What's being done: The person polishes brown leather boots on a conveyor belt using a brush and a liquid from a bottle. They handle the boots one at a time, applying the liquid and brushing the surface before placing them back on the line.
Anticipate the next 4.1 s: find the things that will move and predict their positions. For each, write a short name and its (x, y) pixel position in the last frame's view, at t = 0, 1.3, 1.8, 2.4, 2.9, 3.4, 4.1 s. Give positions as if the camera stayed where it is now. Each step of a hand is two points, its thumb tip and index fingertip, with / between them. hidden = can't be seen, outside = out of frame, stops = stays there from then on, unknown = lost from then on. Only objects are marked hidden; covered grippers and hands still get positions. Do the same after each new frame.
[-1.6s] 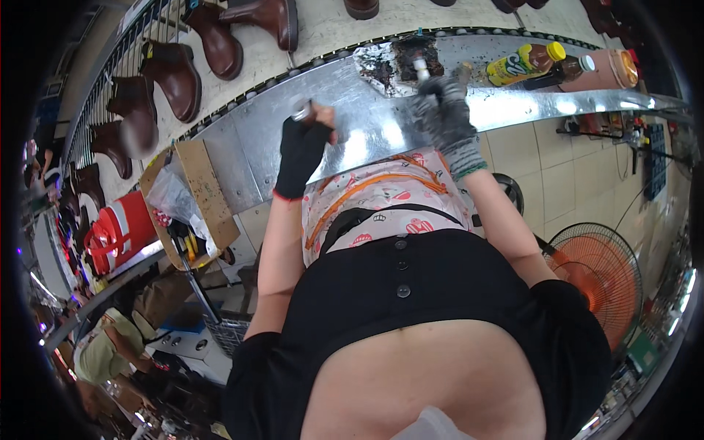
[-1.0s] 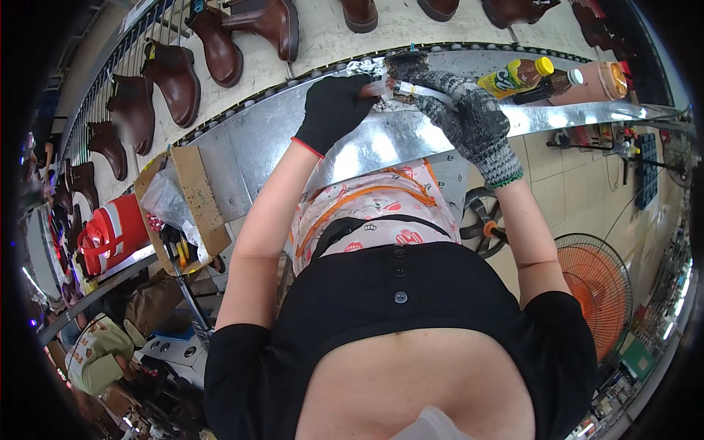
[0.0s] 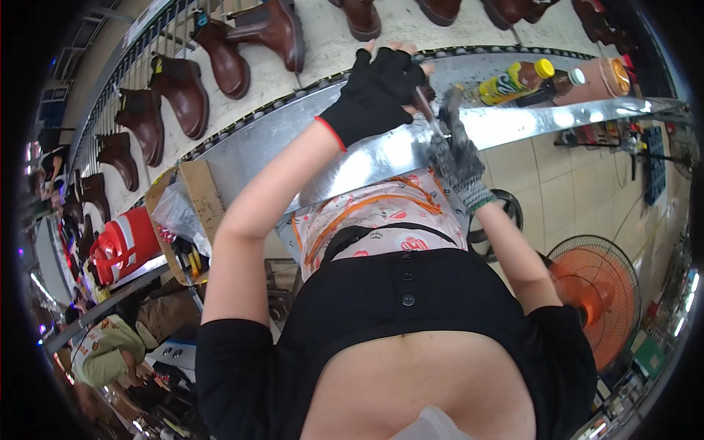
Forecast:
syringe with brown liquid: (427, 110) (431, 133) (429, 123) (430, 131) (446, 136) (446, 138) (439, 126)
brown boot with yellow last and white string: (272, 30) (289, 33) (269, 129) (267, 137) (267, 137) (267, 137) (273, 142)
left hand: (407, 103)/(418, 68) (272, 20)/(263, 26) (268, 125)/(240, 113) (378, 60)/(376, 53) (398, 76)/(389, 63) (347, 73)/(324, 45) (255, 66)/(273, 69)
right hand: (428, 144)/(438, 125) (412, 148)/(415, 141) (411, 139)/(419, 134) (427, 150)/(437, 143) (443, 152)/(457, 139) (444, 156)/(454, 144) (450, 144)/(453, 127)

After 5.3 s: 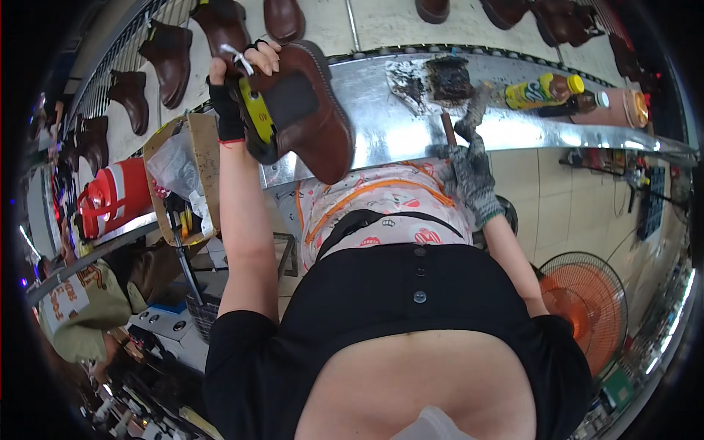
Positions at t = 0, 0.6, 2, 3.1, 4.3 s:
syringe with brown liquid: (449, 132) (465, 103) (391, 90) (371, 124) (408, 130)
brown boot with yellow last and white string: (299, 110) (329, 110) (311, 105) (277, 110) (291, 101)
left hand: (211, 64)/(265, 75) (220, 125)/(299, 114) (197, 94)/(275, 93) (172, 107)/(214, 93) (213, 85)/(216, 80)
right hand: (450, 148)/(459, 130) (483, 142)/(470, 96) (446, 133)/(401, 91) (386, 131)/(371, 123) (456, 101)/(406, 116)

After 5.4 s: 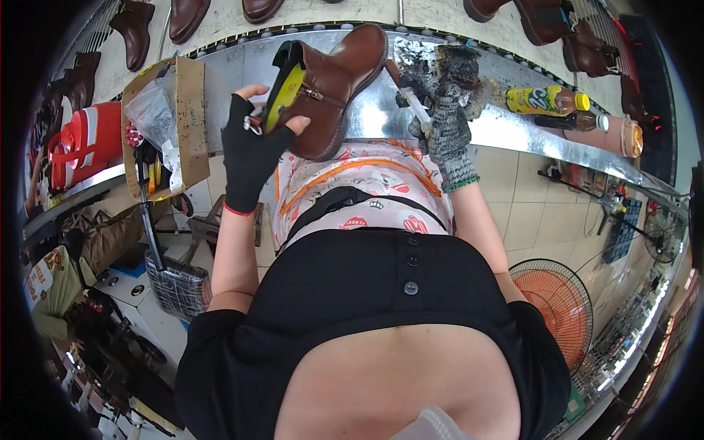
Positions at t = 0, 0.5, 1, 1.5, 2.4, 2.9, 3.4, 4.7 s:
syringe with brown liquid: (407, 93) (390, 112) (402, 128) (405, 133) (442, 161) (443, 166) (465, 116) (453, 115)
brown boot with yellow last and white string: (324, 90) (333, 99) (330, 103) (330, 106) (345, 88) (341, 82) (365, 41) outside
left hand: (303, 120)/(267, 90) (316, 156)/(283, 120) (317, 169)/(309, 136) (317, 168)/(309, 136) (329, 127)/(330, 114) (314, 118)/(320, 99) (322, 66)/(323, 38) (387, 129)/(398, 102)
right hand: (416, 104)/(418, 90) (395, 127)/(388, 106) (455, 105)/(400, 112) (464, 106)/(407, 118) (462, 186)/(441, 154) (492, 193)/(449, 162) (447, 127)/(454, 115) (434, 126)/(442, 116)

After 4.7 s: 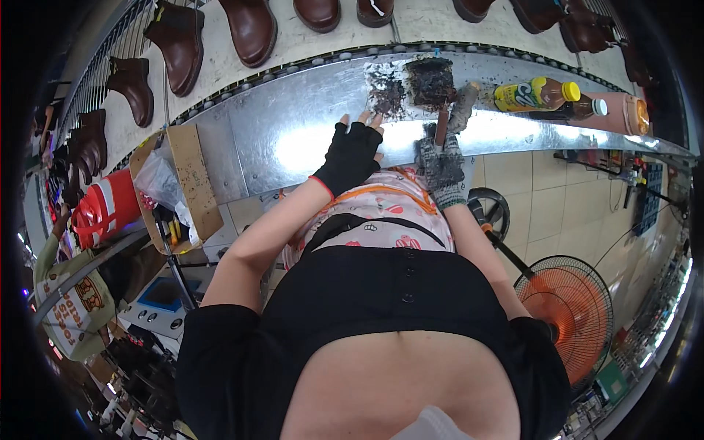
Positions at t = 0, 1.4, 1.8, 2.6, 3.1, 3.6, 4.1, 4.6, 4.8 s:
syringe with brown liquid: (441, 128) (441, 140) (439, 135) (449, 138) (444, 141) (434, 112) (379, 119) stops
brown boot with blue last: (318, 13) outside (313, 1) (305, 132) (285, 132) (268, 143) (278, 142) stops
left hand: (377, 155)/(382, 126) outside (328, 10)/outside (260, 61)/(285, 47) (238, 46)/(276, 80) (204, 112)/(239, 133) (206, 113)/(258, 142) stops
right hand: (423, 144)/(431, 130) (425, 149)/(430, 138) (423, 147)/(428, 136) (440, 151)/(454, 125) (446, 147)/(460, 125) (445, 161)/(449, 106) (424, 159)/(377, 128) (408, 172)/(381, 119) (414, 170)/(387, 118)

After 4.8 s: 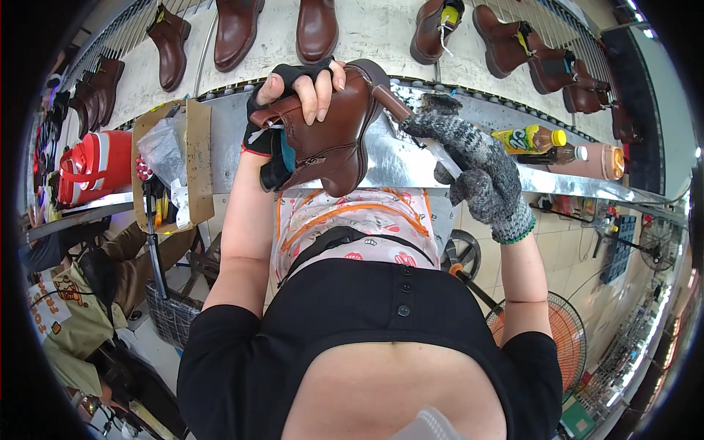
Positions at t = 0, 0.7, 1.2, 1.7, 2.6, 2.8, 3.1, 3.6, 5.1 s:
syringe with brown liquid: (417, 131) (376, 128) (357, 146) (371, 157) (401, 168) (406, 162) (409, 155) (405, 152) (436, 213)
brown boot with blue last: (328, 129) (301, 121) (284, 117) (284, 119) (305, 111) (311, 115) (312, 124) (334, 147) (364, 138)
left hand: (270, 77)/(303, 123) (230, 63)/(262, 98) (210, 72)/(237, 93) (205, 73)/(234, 87) (238, 62)/(243, 61) (242, 72)/(232, 68) (262, 104)/(223, 99) (306, 168)/(265, 145) (343, 156)/(347, 148)
right hand: (442, 176)/(425, 131) (401, 161)/(377, 131) (370, 167)/(355, 140) (380, 161)/(366, 151) (450, 149)/(400, 154) (455, 146)/(406, 151) (455, 145)/(414, 146) (420, 161)/(415, 149) (447, 235)/(437, 211)

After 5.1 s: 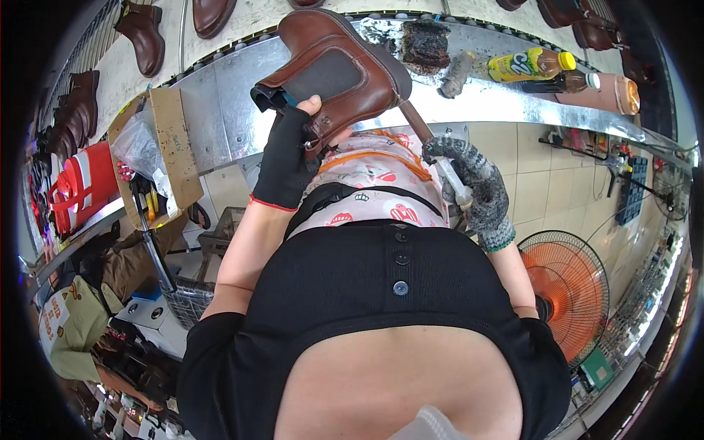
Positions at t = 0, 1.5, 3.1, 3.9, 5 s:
syringe with brown liquid: (435, 151) (424, 83) (430, 87) (445, 87) (425, 67)
brown boot with blue last: (336, 77) outside outside stops
brown boot with yellow last: (305, 3) (305, 3) (291, 60) (253, 67) (274, 71)
left hand: (315, 101)/(321, 92) outside (289, 63)/(262, 51) (148, 89)/(236, 54) (152, 133)/(261, 91)
right hand: (450, 176)/(436, 148) (404, 98)/(407, 94) (409, 101)/(413, 93) (447, 106)/(456, 88) (458, 109)/(422, 65)

